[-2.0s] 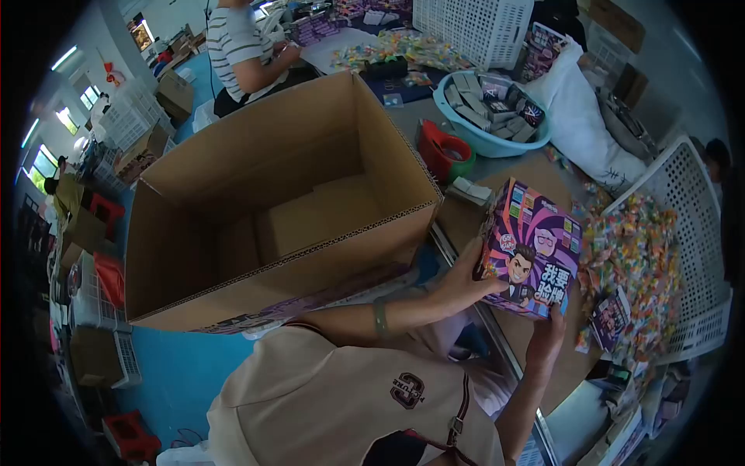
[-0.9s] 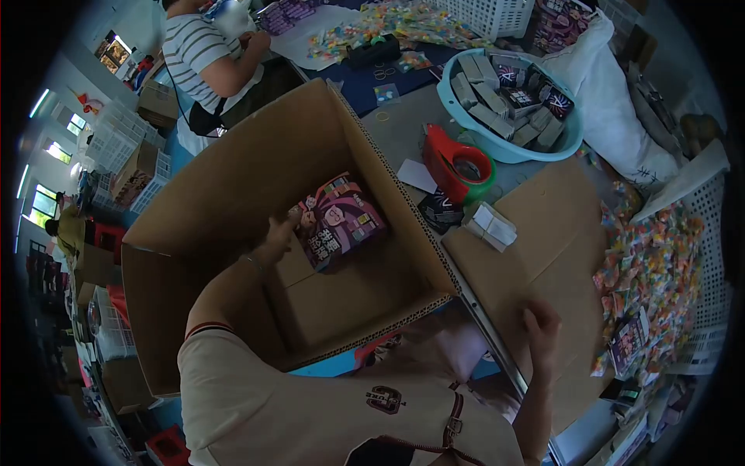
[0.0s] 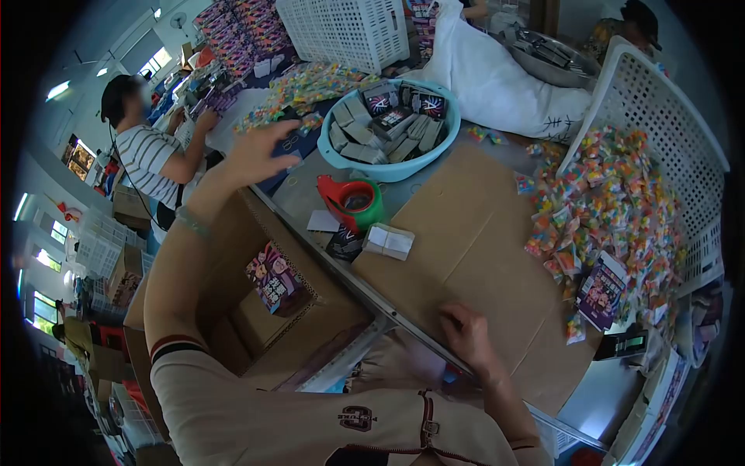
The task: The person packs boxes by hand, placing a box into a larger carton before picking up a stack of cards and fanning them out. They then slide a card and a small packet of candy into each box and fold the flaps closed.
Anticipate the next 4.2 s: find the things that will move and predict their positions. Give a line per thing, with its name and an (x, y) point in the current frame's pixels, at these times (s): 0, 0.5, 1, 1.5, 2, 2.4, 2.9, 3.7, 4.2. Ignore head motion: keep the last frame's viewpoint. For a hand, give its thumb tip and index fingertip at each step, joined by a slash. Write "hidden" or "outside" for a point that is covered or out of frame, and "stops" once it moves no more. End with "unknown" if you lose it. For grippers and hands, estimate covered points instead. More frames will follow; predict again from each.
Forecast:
stack of black cards: hidden (378, 149) (431, 161) (515, 319) (507, 335) (538, 316) (529, 308) (498, 292) (498, 208)
small stack of black cards: (428, 105) (428, 105) (428, 105) (428, 105) (428, 105) (430, 108) (522, 279) (500, 281) (491, 208)
left hand: (294, 158)/(295, 125) (380, 154)/(375, 140) (425, 136)/(423, 140) (512, 317)/(522, 306) (499, 224)/(502, 217) (429, 160)/(429, 115) (538, 296)/(539, 295) (499, 296)/(494, 278) (498, 204)/(490, 195)
right hand: (445, 319)/(444, 310) (450, 315)/(449, 308) (475, 288)/(488, 262) (499, 330)/(505, 322) (499, 349)/(507, 341) (525, 330)/(548, 323) (515, 342)/(545, 322) (484, 311)/(480, 309) (515, 197)/(519, 184)

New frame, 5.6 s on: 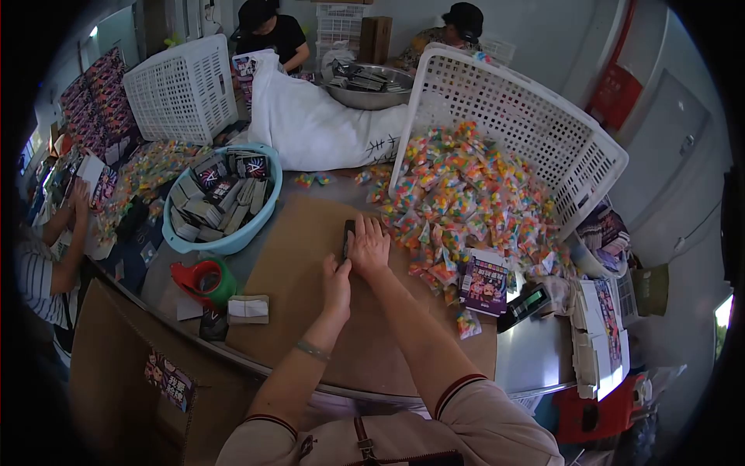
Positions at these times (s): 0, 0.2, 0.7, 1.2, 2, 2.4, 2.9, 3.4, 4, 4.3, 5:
stack of black cards: (349, 241) (350, 246) (356, 250) (355, 252) (359, 255) (361, 266) (361, 268) (360, 274) (353, 270) (354, 270) (356, 285)
left hand: (346, 258)/(337, 254) (348, 277)/(342, 264) (374, 293)/(365, 267) (378, 296)/(370, 270) (375, 304)/(354, 274) (369, 322)/(355, 292) (361, 328)/(349, 296) (363, 336)/(360, 310) (363, 335)/(357, 308) (362, 334)/(357, 306) (349, 323)/(336, 296)
right hand: (350, 234)/(360, 218) (350, 239)/(360, 220) (350, 226)/(361, 213) (353, 244)/(366, 224) (360, 267)/(370, 244) (358, 276)/(376, 248) (363, 303)/(381, 274) (350, 256)/(362, 232) unknown

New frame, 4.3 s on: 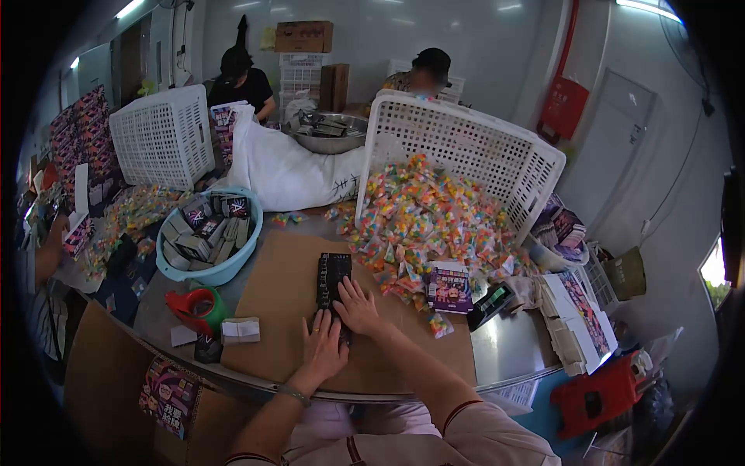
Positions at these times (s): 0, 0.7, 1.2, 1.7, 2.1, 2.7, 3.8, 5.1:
stack of black cards: (332, 291) (335, 303) (330, 306) (330, 301) (336, 303) (333, 318) stops
small clear candy packet: (440, 326) (440, 326) (440, 326) (440, 326) (440, 320) (405, 330) hidden hidden
handful of candy packets: hidden hidden hidden hidden hidden (412, 279) (402, 291) (401, 309)
left hand: (345, 342)/(338, 316) (333, 332)/(318, 310) (349, 367)/(345, 343) (348, 364)/(334, 329) (368, 366)/(359, 336) (401, 393)/(397, 371) (401, 383)/(399, 362) (404, 356)/(402, 328)
right hand: (334, 305)/(342, 284) (341, 330)/(348, 304) (330, 308)/(336, 285) (343, 335)/(341, 312) (438, 338)/(439, 328) (392, 346)/(395, 337) (392, 260)/(404, 227) (447, 291)/(451, 273)

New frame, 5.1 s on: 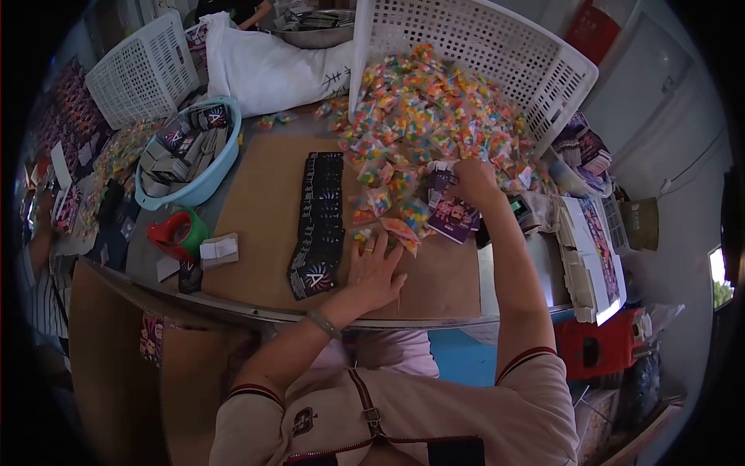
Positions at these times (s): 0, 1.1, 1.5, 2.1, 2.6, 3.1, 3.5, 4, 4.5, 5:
small purple card box: (453, 206) (339, 360) (340, 363) (343, 363) (340, 362) (266, 301) (273, 310) (296, 322) (300, 330) (299, 329)
small clear candy packet: (364, 239) (364, 239) (364, 239) (364, 239) (364, 239) (364, 239) (361, 240) (302, 284) (300, 295) (300, 296)
black card with letter A: (314, 278) (314, 278) (314, 278) (314, 278) (314, 278) (314, 278) (314, 278) (319, 286) (324, 293) (329, 294)
left hand: (399, 275)/(397, 240) (318, 356)/(319, 347) (319, 357)/(315, 353) (328, 360)/(327, 352) (325, 359)/(328, 353) (284, 316)/(232, 286) (305, 315)/(239, 290) (324, 331)/(262, 296) (329, 343)/(266, 303) (329, 341)/(263, 306)
right hand: (453, 199)/(459, 177) (356, 354)/(356, 349) (357, 357)/(362, 354) (352, 355)/(353, 350) (367, 359)/(358, 348) (294, 311)/(287, 291) (383, 254)/(370, 243) (324, 287)/(314, 269) (326, 312)/(318, 282) (335, 281)/(334, 265)

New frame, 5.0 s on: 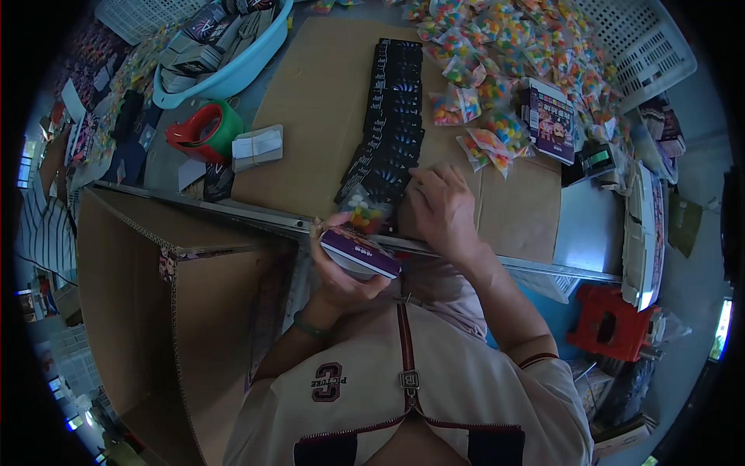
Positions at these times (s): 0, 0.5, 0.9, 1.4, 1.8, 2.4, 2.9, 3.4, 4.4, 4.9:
small purple card box: (360, 254) (363, 254) (362, 254) (420, 224) (397, 218) (399, 225) (399, 212) (404, 224) (405, 228) (530, 222)
small clear candy packet: (365, 210) (360, 208) (358, 207) (408, 210) (457, 215) (398, 224) hidden hidden hidden hidden
black card with letter A: (400, 210) (387, 198) (377, 202) (425, 194) (470, 187) (432, 193) (397, 200) (403, 220) hidden hidden
left hand: (393, 270)/(316, 222) (398, 275)/(318, 222) (395, 279)/(318, 221) (434, 258)/(394, 183) (421, 245)/(360, 184) (427, 236)/(366, 185) (427, 228)/(357, 186) (379, 229)/(374, 221) (384, 235)/(395, 218) (480, 222)/(479, 208)
right hand: (411, 193)/(412, 174) (377, 214)/(393, 180) (370, 216)/(382, 189) (424, 232)/(432, 197) (474, 212)/(486, 178) (412, 201)/(400, 189) (439, 222)/(446, 194) (427, 233)/(428, 221) (425, 244)/(422, 226) (523, 227)/(543, 205)

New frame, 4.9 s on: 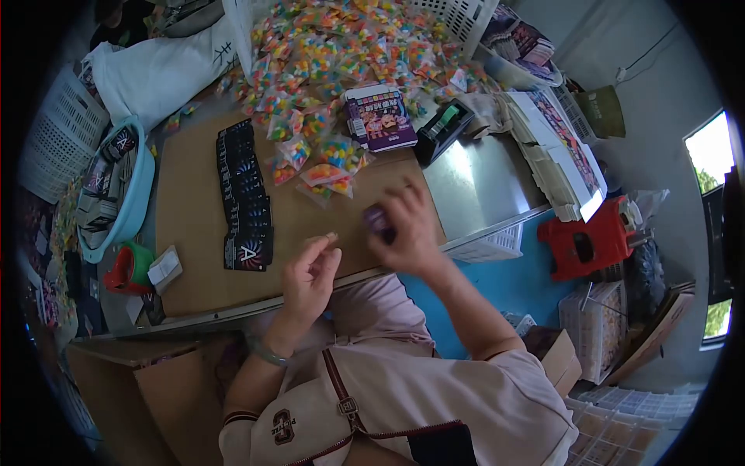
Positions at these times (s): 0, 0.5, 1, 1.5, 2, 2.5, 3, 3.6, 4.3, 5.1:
small purple card box: (380, 224) (514, 182) (517, 185) stops
small purple card box: (381, 119) (381, 117) (395, 113) (338, 214) (301, 281) (334, 332) (339, 338) (341, 336) (295, 315) (239, 308)
small clear candy packet: hidden hidden hidden hidden (330, 174) (330, 174) (330, 174) (330, 174) (330, 174) (321, 159)
left hand: (331, 249)/(329, 238) (379, 133)/(348, 127) (373, 111)/(363, 98) (307, 214)/(301, 182) (260, 281)/(253, 257) (304, 335)/(305, 325) (308, 333)/(301, 326) (313, 325)/(317, 321) (249, 303)/(253, 295) (268, 305)/(199, 300)
right hand: (376, 232)/(381, 202) (511, 172)/(515, 167) (509, 166)/(510, 154) (340, 197)/(343, 190) (313, 252)/(314, 233) (349, 324)/(349, 313) (354, 323)/(351, 322) (347, 316)/(350, 317) (327, 321)/(294, 314) (320, 162)/(320, 158)

